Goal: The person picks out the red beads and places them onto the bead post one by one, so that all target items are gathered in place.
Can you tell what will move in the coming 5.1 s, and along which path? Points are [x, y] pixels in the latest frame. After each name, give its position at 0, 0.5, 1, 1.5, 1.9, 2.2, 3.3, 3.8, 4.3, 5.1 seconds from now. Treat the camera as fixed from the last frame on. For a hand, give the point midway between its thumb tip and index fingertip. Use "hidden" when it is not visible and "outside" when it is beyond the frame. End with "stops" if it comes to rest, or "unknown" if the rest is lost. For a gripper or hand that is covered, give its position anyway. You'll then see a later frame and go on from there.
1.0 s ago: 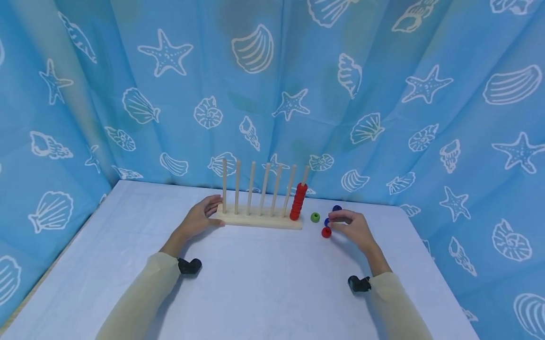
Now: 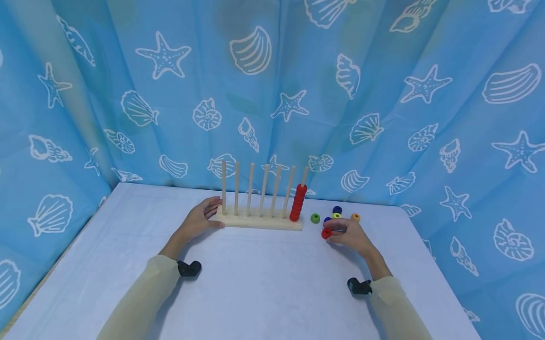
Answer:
red bead: [326, 233] [326, 231] [326, 225] [326, 217] [326, 202] [324, 186] [308, 165] [307, 170] [307, 170] [303, 180]
right hand: [328, 229] [327, 227] [326, 222] [326, 215] [326, 200] [324, 185] [309, 164] [308, 168] [308, 168] [306, 178]

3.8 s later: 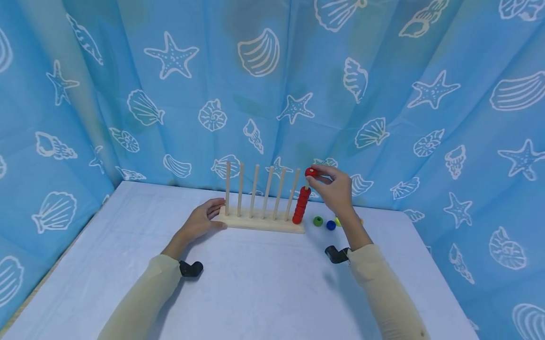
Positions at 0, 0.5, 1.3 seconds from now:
red bead: [312, 173] [312, 173] [308, 183]

